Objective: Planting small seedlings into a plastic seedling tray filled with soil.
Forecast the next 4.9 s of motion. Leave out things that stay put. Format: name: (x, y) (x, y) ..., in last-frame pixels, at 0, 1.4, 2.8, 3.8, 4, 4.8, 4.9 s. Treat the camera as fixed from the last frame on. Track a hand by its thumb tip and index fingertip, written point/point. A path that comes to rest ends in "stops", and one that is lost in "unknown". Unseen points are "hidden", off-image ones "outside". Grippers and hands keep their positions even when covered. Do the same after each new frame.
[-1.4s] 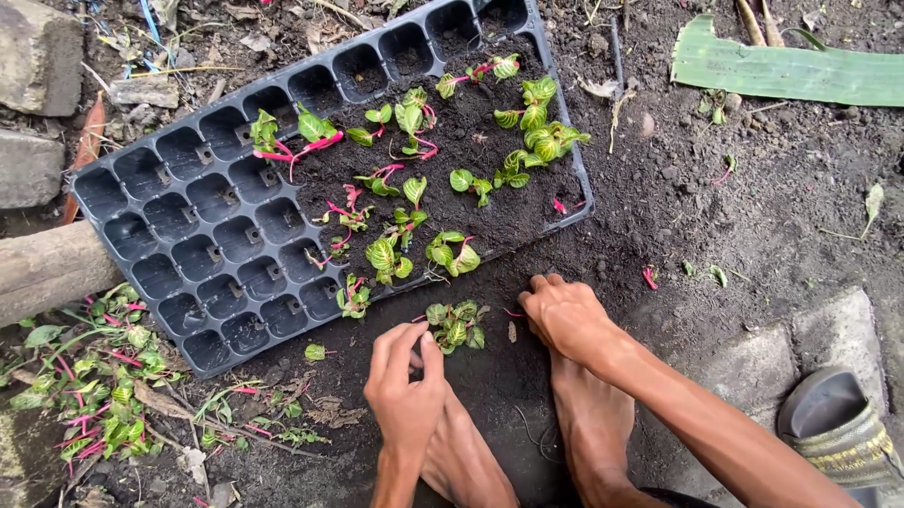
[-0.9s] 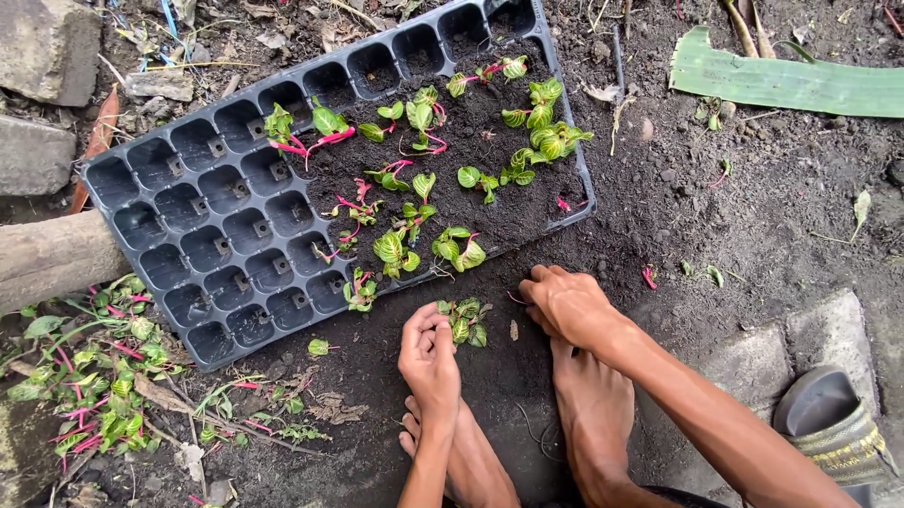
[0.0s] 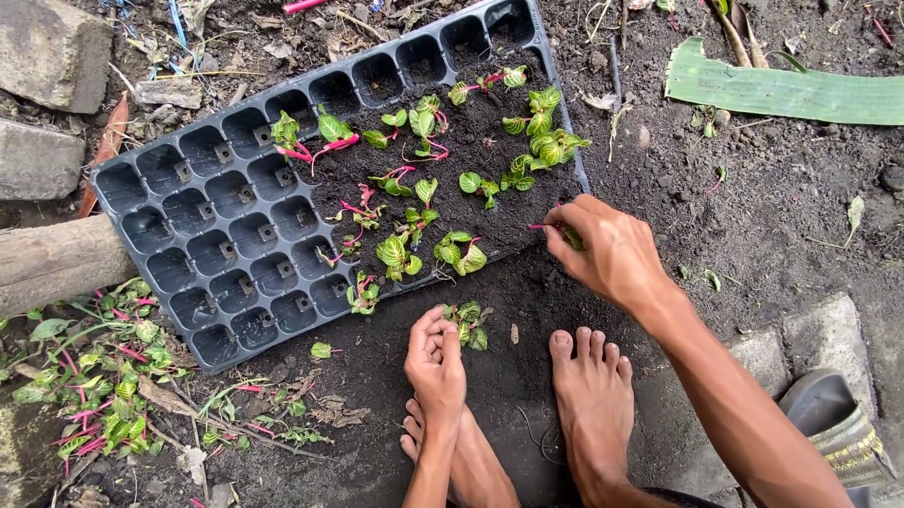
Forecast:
small pink-stemmed seedling: (562, 233) (544, 224) (547, 237) hidden hidden hidden hidden
bunch of green seedlings: (468, 325) (468, 325) (468, 325) (451, 324) (458, 319) (612, 245) (656, 205)
left hand: (454, 332)/(443, 310) (411, 395)/(439, 365) (437, 357)/(444, 332) (453, 340)/(437, 315) (465, 336)/(444, 302) (607, 253)/(601, 233) (653, 216)/(647, 184)
right hand: (556, 229)/(557, 224) (541, 223)/(547, 219) (538, 237)/(541, 234) (528, 223)/(536, 229) (529, 226)/(538, 232) (613, 258)/(616, 247) (605, 271)/(613, 269)

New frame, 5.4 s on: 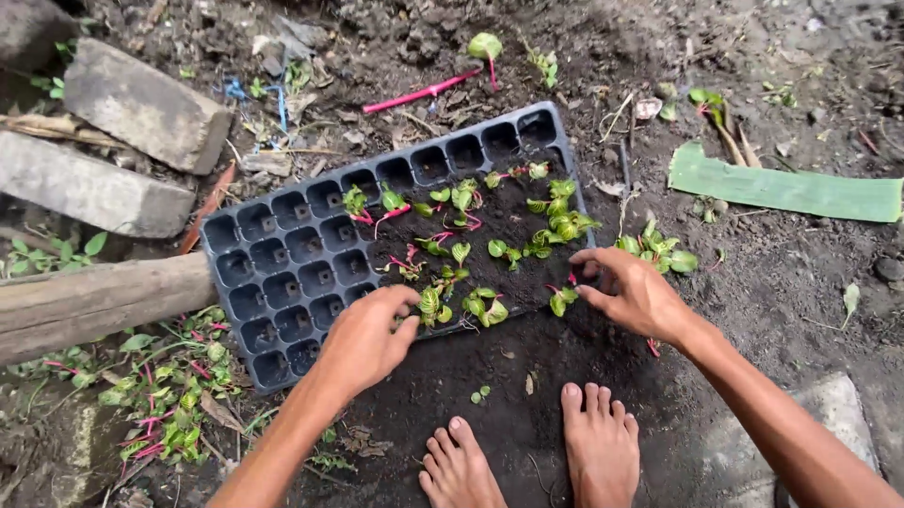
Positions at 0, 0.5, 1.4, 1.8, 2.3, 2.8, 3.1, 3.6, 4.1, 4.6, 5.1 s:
small pink-stemmed seedling: (562, 298) (562, 298) (560, 285) (558, 294) (584, 275) (610, 256) hidden hidden hidden hidden hidden
seedling with striped leaves: (434, 306) (434, 306) (420, 297) (405, 304) (476, 292) (551, 279) (647, 230) hidden hidden hidden hidden
seedling with broad leaves: (484, 306) (484, 306) (484, 306) (484, 306) (473, 304) (641, 264) (666, 249) hidden hidden hidden hidden
large leafy seedling: (571, 223) (571, 223) (571, 223) (571, 223) (571, 223) (571, 223) (571, 223) (571, 223) (558, 223) (595, 217) (612, 225)
left hand: (412, 324)/(418, 302) (385, 340)/(390, 327) (423, 316)/(411, 316) (417, 320)/(413, 312) (461, 315)/(462, 292) (567, 294)/(570, 285) (658, 239)/(638, 191) (357, 294)/(360, 277) (372, 307)/(370, 295) (353, 287)/(358, 284) (421, 303)/(420, 286)
right hand: (585, 290)/(575, 263) (576, 270)/(571, 261) (544, 284)/(543, 280) (541, 295)/(529, 284) (486, 310)/(491, 302) (620, 269)/(620, 263) (651, 262)/(655, 227) (563, 252)/(567, 238) (560, 239)/(569, 236) (581, 251)/(594, 226) (520, 257)/(527, 241)

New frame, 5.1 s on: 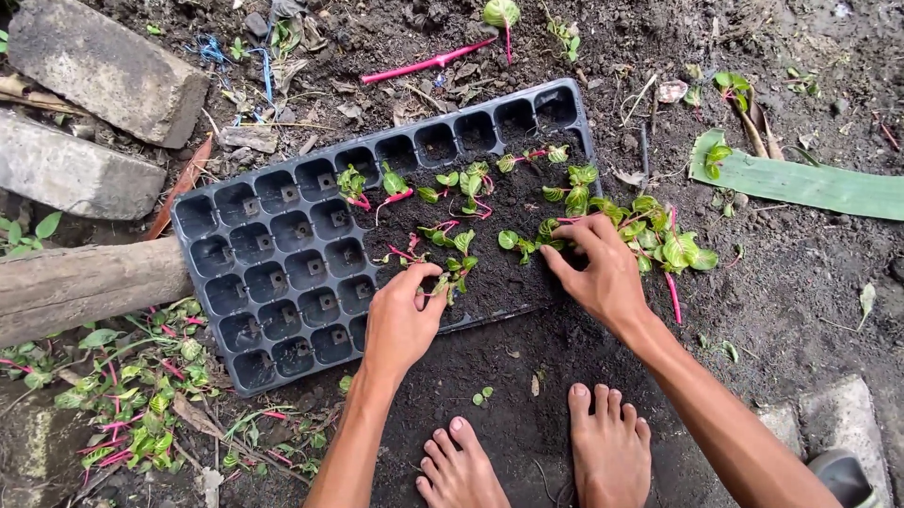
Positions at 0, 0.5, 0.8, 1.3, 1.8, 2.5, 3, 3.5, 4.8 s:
black plastic seedling tray: (393, 237) (393, 237) (393, 237) (393, 237) (393, 237) (403, 241) (399, 269) (403, 262) (403, 262)
small green seedling: (552, 233) (570, 247) (545, 255) (556, 256) (717, 258) hidden hidden hidden hidden
round-leaved seedling: (516, 243) (516, 243) (516, 243) (539, 244) hidden hidden hidden hidden hidden
slender green seedling: (458, 262) (458, 262) (457, 262) (478, 255) (708, 247) hidden hidden hidden hidden
seedling with yellow-green leaves: (575, 189) (575, 189) (575, 189) (575, 189) (575, 189) (575, 189) (575, 189) (575, 189) (552, 231)
left hand: (440, 293)/(439, 274) (398, 283)/(405, 280) (464, 281)/(453, 268) (475, 269)/(470, 260) (703, 284)/(707, 228) (433, 341)/(437, 314) (573, 397)/(608, 377) (578, 387)/(604, 385) (429, 268)/(418, 265)
right hand: (547, 248)/(555, 231) (566, 262)/(572, 257) (534, 260)/(530, 228) (554, 262)/(547, 248) (696, 278)/(706, 242) (575, 311)/(572, 291) (570, 324)/(567, 308) (568, 319)/(571, 283) (535, 247)/(533, 225)

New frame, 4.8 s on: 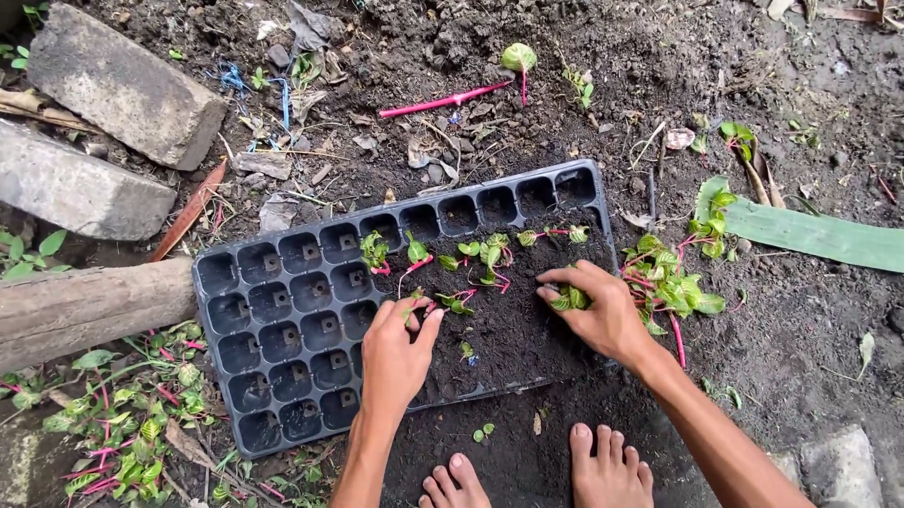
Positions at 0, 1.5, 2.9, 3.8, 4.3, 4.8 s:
seedling with yellow-green leaves: (569, 296) (687, 316) hidden hidden hidden hidden
red-stemmed single-leaf seedling: (453, 302) (568, 319) hidden hidden hidden hidden
thin red seedling stems: (418, 306) (587, 332) hidden hidden hidden hidden
seedling with thick red stem: (374, 254) (374, 254) (375, 267) (375, 282) (453, 288) (490, 268)
red-stemmed seedling with pointed leaf: (417, 254) (417, 254) (417, 254) (418, 278) (461, 265) (503, 252)
pale-leaved red-stemmed seedling: (568, 233) (568, 233) (568, 233) (578, 248) (587, 252) (594, 255)
seedling with curved red stem: (493, 253) (493, 253) (493, 253) (493, 253) (491, 264) (561, 248)
left hand: (437, 318)/(425, 312) (579, 325)/(575, 322) (358, 275)/(375, 271) (401, 261)/(411, 262) (465, 283)/(460, 273) (506, 262)/(504, 266)
right hand: (545, 298)/(544, 275) (664, 307)/(671, 327) (635, 232)/(623, 223) (572, 245)/(574, 234) (514, 279)/(504, 268) (575, 255)/(571, 249)

